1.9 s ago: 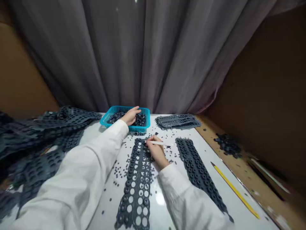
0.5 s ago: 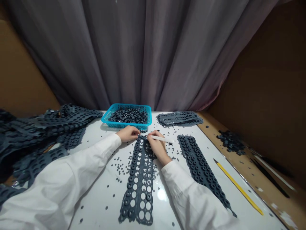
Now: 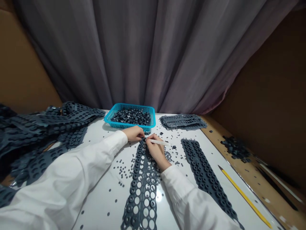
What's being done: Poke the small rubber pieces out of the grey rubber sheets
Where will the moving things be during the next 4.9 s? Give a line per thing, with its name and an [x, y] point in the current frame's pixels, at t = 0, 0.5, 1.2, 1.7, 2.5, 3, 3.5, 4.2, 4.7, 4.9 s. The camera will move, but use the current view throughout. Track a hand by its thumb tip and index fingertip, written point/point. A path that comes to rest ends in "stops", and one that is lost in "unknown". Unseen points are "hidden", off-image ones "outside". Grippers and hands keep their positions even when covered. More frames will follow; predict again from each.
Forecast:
left hand: [140, 139]/[144, 139] [142, 139]/[144, 140] [141, 136]/[141, 137] [138, 129]/[140, 135] [138, 133]/[138, 138] [137, 138]/[138, 135] [141, 143]/[143, 143] [137, 136]/[139, 135] [142, 143]/[142, 141] [142, 148]/[143, 143]

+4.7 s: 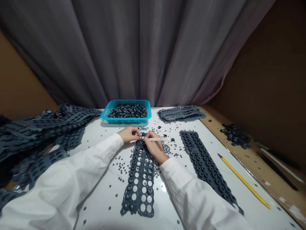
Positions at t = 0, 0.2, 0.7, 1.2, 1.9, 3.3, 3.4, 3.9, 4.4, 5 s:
white poking tool: [157, 139] [156, 139] [155, 140] [161, 144] [162, 145] [153, 210] [156, 210] [164, 219] [160, 188] [136, 218]
perforated grey rubber sheet: [141, 172] [141, 173] [141, 173] [141, 173] [141, 173] [139, 172] [139, 174] [141, 186] [145, 172] [145, 178]
small dark rubber ring: hidden hidden hidden [136, 135] [137, 134] [125, 130] [126, 131] hidden hidden hidden
left hand: [140, 138]/[140, 136] [140, 144]/[141, 139] [138, 135]/[136, 135] [136, 134]/[138, 134] [137, 133]/[137, 134] [124, 133]/[125, 130] [125, 134]/[125, 130] [122, 128]/[123, 127] [131, 106]/[135, 110] [133, 129]/[136, 125]
right hand: [146, 138]/[147, 141] [146, 138]/[147, 141] [146, 138]/[148, 142] [148, 138]/[148, 141] [152, 129]/[149, 128] [156, 206]/[144, 205] [158, 204]/[146, 202] [165, 223]/[151, 218] [153, 187]/[157, 185] outside

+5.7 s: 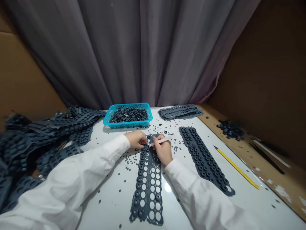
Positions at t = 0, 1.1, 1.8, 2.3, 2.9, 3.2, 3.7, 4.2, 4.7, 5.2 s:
white poking tool: [161, 141] [162, 145] [164, 149] [163, 149] [161, 152] [165, 150] [164, 148] [162, 149] [161, 150] [166, 151]
left hand: [142, 147]/[146, 146] [139, 137]/[137, 135] [144, 150]/[146, 147] [142, 150]/[145, 148] [142, 146]/[142, 146] [144, 149]/[144, 148] [144, 149]/[146, 148] [145, 149]/[145, 150] [141, 141]/[140, 143] [133, 140]/[135, 139]
right hand: [154, 137]/[156, 145] [153, 140]/[156, 146] [152, 143]/[155, 150] [152, 143]/[154, 151] [153, 145]/[153, 151] [155, 143]/[157, 150] stops

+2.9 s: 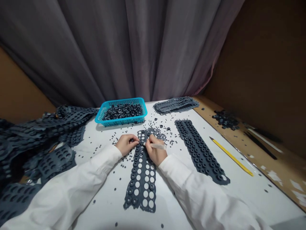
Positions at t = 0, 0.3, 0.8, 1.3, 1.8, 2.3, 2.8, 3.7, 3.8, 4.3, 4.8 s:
white poking tool: [156, 146] [161, 144] [160, 142] [157, 143] [156, 145] [162, 145] [162, 145] [159, 147] [159, 146] [156, 146] [160, 147]
left hand: [138, 142]/[138, 142] [139, 144]/[140, 143] [140, 145]/[142, 143] [140, 145]/[141, 146] [136, 137]/[136, 139] [127, 136]/[129, 136] [130, 140]/[134, 138] [138, 146]/[140, 144] [139, 148]/[141, 145] [138, 143]/[138, 144] [138, 146]/[139, 145]

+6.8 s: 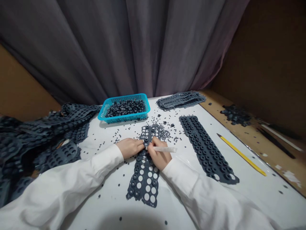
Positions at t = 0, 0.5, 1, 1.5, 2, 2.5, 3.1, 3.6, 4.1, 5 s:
white poking tool: [163, 149] [166, 150] [170, 155] [170, 155] [169, 156] [165, 153] [164, 147] [164, 152] [164, 153] [168, 165]
perforated grey rubber sheet: [146, 166] [147, 165] [147, 164] [147, 165] [147, 166] [146, 165] [149, 160] stops
small dark rubber ring: hidden [126, 138] [127, 152] [128, 155] [128, 161] [122, 152] hidden hidden hidden hidden
left hand: [141, 149]/[141, 152] [126, 137]/[128, 138] [124, 150]/[127, 153] [126, 158]/[128, 152] [128, 168]/[128, 156] [127, 143]/[127, 145] [139, 151]/[142, 147] [140, 151]/[143, 152] [141, 149]/[142, 151] [136, 139]/[138, 146]
right hand: [151, 143]/[154, 149] [151, 143]/[154, 150] [153, 148]/[157, 156] [152, 148]/[157, 156] [150, 149]/[156, 156] [149, 147]/[153, 154] [151, 142]/[154, 149] [150, 144]/[153, 152] [149, 146]/[152, 152] [154, 144]/[151, 140]

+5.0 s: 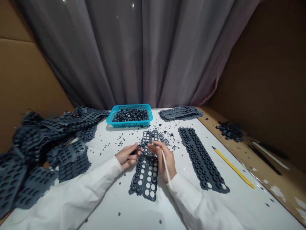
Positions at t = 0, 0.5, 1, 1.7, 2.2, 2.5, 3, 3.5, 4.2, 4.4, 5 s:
white poking tool: [166, 166] [195, 138] [239, 119] [159, 153] [160, 154] [161, 155] [160, 156] [161, 157] [163, 155] [163, 155] [161, 158]
left hand: [140, 141]/[140, 149] [141, 120]/[143, 125] unknown
right hand: [156, 147]/[153, 144] [185, 129]/[194, 129] [231, 117]/[240, 118] [152, 148]/[150, 156] [152, 148]/[150, 155] [151, 149]/[150, 158] [150, 151]/[150, 160] [151, 150]/[151, 159] [152, 149]/[151, 156] [151, 149]/[150, 157] [150, 152]/[151, 161]

